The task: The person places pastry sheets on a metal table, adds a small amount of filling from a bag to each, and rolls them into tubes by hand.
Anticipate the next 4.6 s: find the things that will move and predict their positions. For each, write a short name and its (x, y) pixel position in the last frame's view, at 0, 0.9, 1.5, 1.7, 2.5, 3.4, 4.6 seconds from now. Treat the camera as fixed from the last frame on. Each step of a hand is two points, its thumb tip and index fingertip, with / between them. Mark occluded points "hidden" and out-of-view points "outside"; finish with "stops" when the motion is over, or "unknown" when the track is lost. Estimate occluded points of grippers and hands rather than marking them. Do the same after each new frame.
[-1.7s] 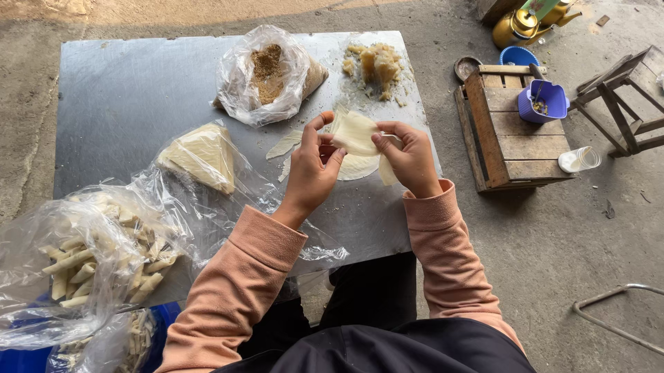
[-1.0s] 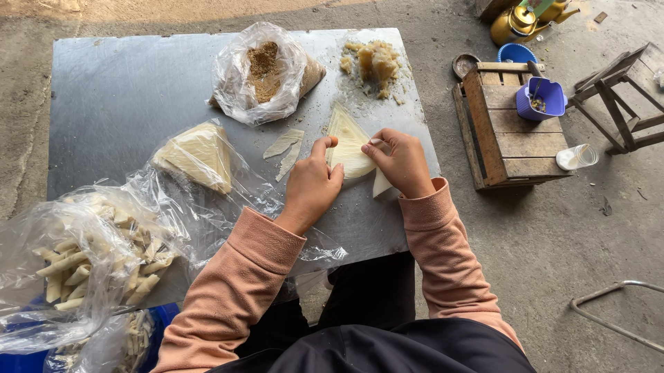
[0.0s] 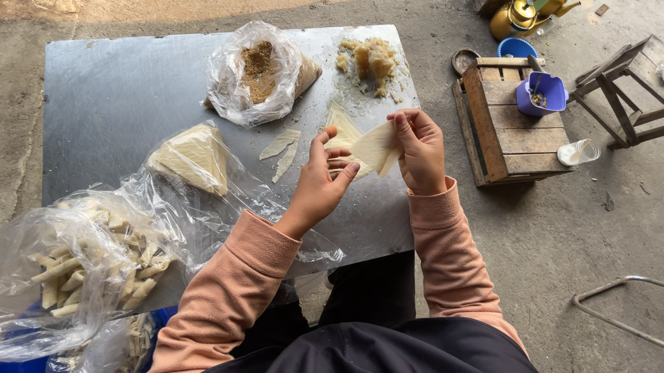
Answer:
triangular pastry sheet: (378, 147) (325, 136) (331, 133) (327, 131) (333, 138) (293, 138) (311, 140)
triangular pastry sheet: hidden hidden hidden (334, 141) (360, 135) (359, 163) (352, 164)
left hand: (357, 165)/(333, 131) (319, 140)/(310, 117) (329, 145)/(312, 119) (327, 143)/(310, 114) (325, 141)/(314, 120) (348, 159)/(316, 121) (294, 140)/(286, 116)
right hand: (403, 117)/(396, 118) (346, 165)/(352, 153) (352, 164)/(350, 160) (358, 158)/(347, 155) (356, 153)/(352, 139) (361, 146)/(351, 145) (357, 147)/(369, 145)

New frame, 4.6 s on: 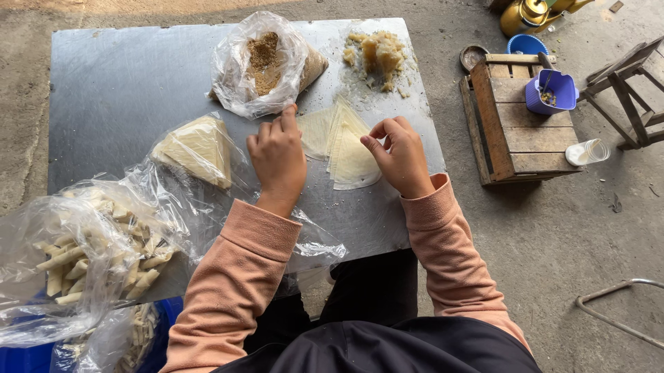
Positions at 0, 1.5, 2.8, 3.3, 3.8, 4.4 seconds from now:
triangular pastry sheet: (314, 133) (355, 157) (357, 154) (356, 155) (356, 163) (356, 163)
left hand: (297, 132)/(290, 107) (351, 168)/(338, 134) (354, 202)/(346, 157) stops
right hand: (361, 141)/(373, 139) (362, 156)/(369, 147) (384, 151)/(355, 143) (393, 143)/(348, 143) (382, 87)/(349, 82) (387, 78)/(386, 80)

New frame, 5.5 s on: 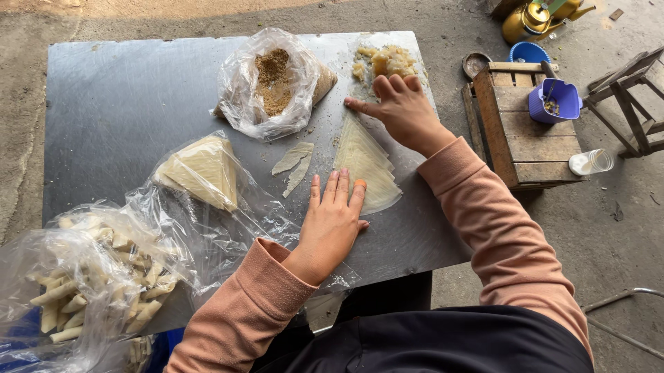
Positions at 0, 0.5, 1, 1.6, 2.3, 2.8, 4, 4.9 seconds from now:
small clear plastic spoon: hidden hidden (286, 77) (299, 87) (390, 183) (399, 184) hidden hidden
left hand: (367, 225)/(359, 179) (373, 212)/(360, 183) (353, 208)/(361, 191) (351, 204)/(358, 190) (357, 200)/(354, 176) (353, 198)/(358, 173) (363, 195)/(371, 174) (371, 207)/(373, 178)
right hand: (385, 104)/(345, 103) (342, 118)/(344, 89) (300, 81)/(298, 76) (341, 70)/(329, 78) (430, 171)/(417, 174) (438, 175)/(430, 176) (395, 200)/(404, 191) (404, 197)/(394, 189)

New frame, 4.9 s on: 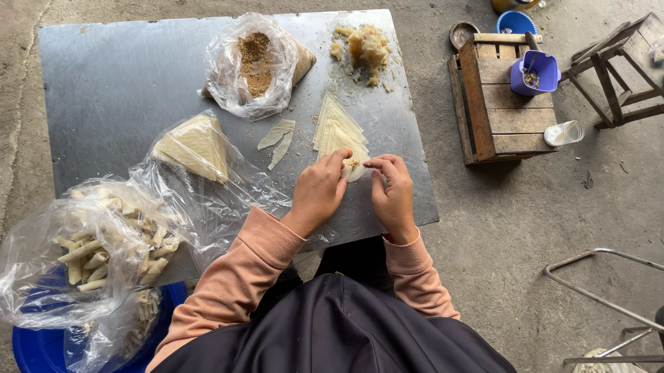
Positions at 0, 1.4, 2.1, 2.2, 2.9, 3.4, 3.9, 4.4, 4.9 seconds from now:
triangular pastry sheet: (351, 163) (343, 151) (341, 148) (339, 147) (340, 147) (338, 140) (331, 125) (318, 121) (85, 248)
left hand: (347, 179)/(348, 153) (344, 157)/(342, 141) (341, 158)/(334, 143) (339, 155)/(330, 134) (336, 151)/(339, 138) (339, 154)/(335, 133) (329, 136)/(317, 117) (315, 125)/(304, 109) (84, 265)/(41, 260)
right hand: (377, 171)/(368, 163) (349, 158)/(346, 150) (347, 155)/(351, 151) (347, 153)/(351, 149) (347, 155)/(348, 149) (346, 148)/(348, 139) (333, 132)/(343, 119) (323, 116)/(338, 94) (284, 66)/(293, 58)

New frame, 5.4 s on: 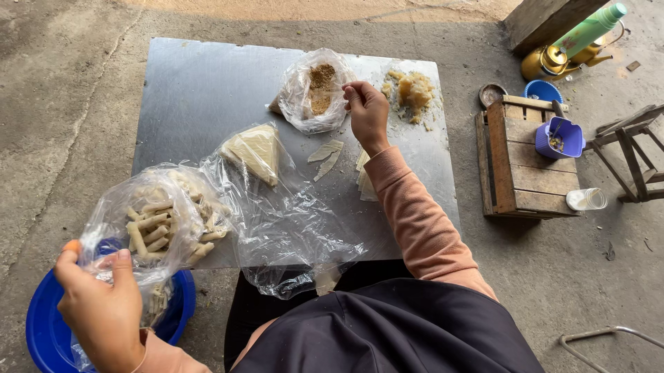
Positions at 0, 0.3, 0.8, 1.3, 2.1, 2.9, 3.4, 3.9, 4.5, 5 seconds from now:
triangular pastry sheet: (366, 181) (366, 181) (366, 181) (366, 181) (366, 181) (366, 181) (366, 181) (389, 179) (386, 184) (385, 183)
small clear plastic spoon: (331, 91) (332, 96) (339, 102) (398, 134) (408, 181) (339, 96) hidden hidden hidden hidden
clear plastic bag of pastry rolls: (156, 221) (176, 203) (174, 211) (171, 218) stops
left hand: (121, 255)/(74, 253) (155, 210)/(127, 193) (159, 215)/(103, 214) (360, 207)/(347, 174) (375, 190)/(371, 164) (374, 188)/(375, 161) (382, 187)/(381, 159) (383, 188)/(382, 163) (383, 187)/(381, 165) (381, 196)/(387, 170)
right hand: (347, 89)/(343, 88) (350, 90)/(346, 88) (361, 90)/(356, 88) (436, 142)/(428, 137) (439, 182)/(433, 178) (374, 92)/(368, 88) (412, 152)/(419, 149) (405, 189)/(413, 188) (391, 186)/(396, 179) (393, 188)/(390, 181)

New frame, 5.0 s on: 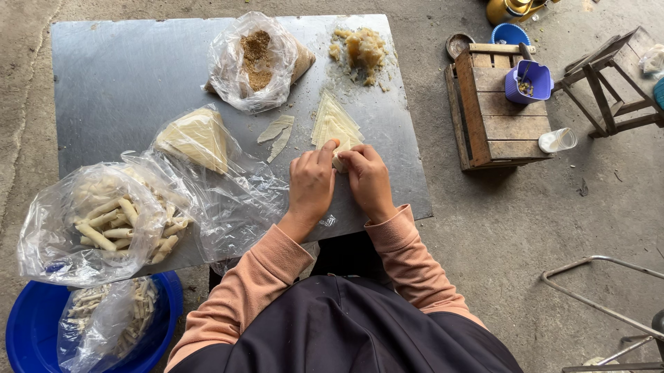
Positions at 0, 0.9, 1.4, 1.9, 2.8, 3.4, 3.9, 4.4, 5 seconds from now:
triangular pastry sheet: (339, 155) (334, 146) (337, 147) (334, 146) (333, 136) (332, 137) (333, 133) (327, 124) (54, 215)
left hand: (335, 169)/(336, 141) (327, 144)/(330, 124) (332, 150)/(339, 140) (336, 154)/(334, 135) (327, 135)/(320, 122) (331, 143)/(325, 128) (329, 147)/(320, 129) (321, 135)/(318, 119) (68, 234)/(40, 231)
right hand: (347, 159)/(342, 153) (340, 148)/(341, 139) (344, 158)/(341, 154) (343, 151)/(344, 143) (338, 141)/(341, 134) (338, 145)/(340, 137) (337, 145)/(341, 130) (331, 127)/(335, 117) (270, 72)/(279, 55)

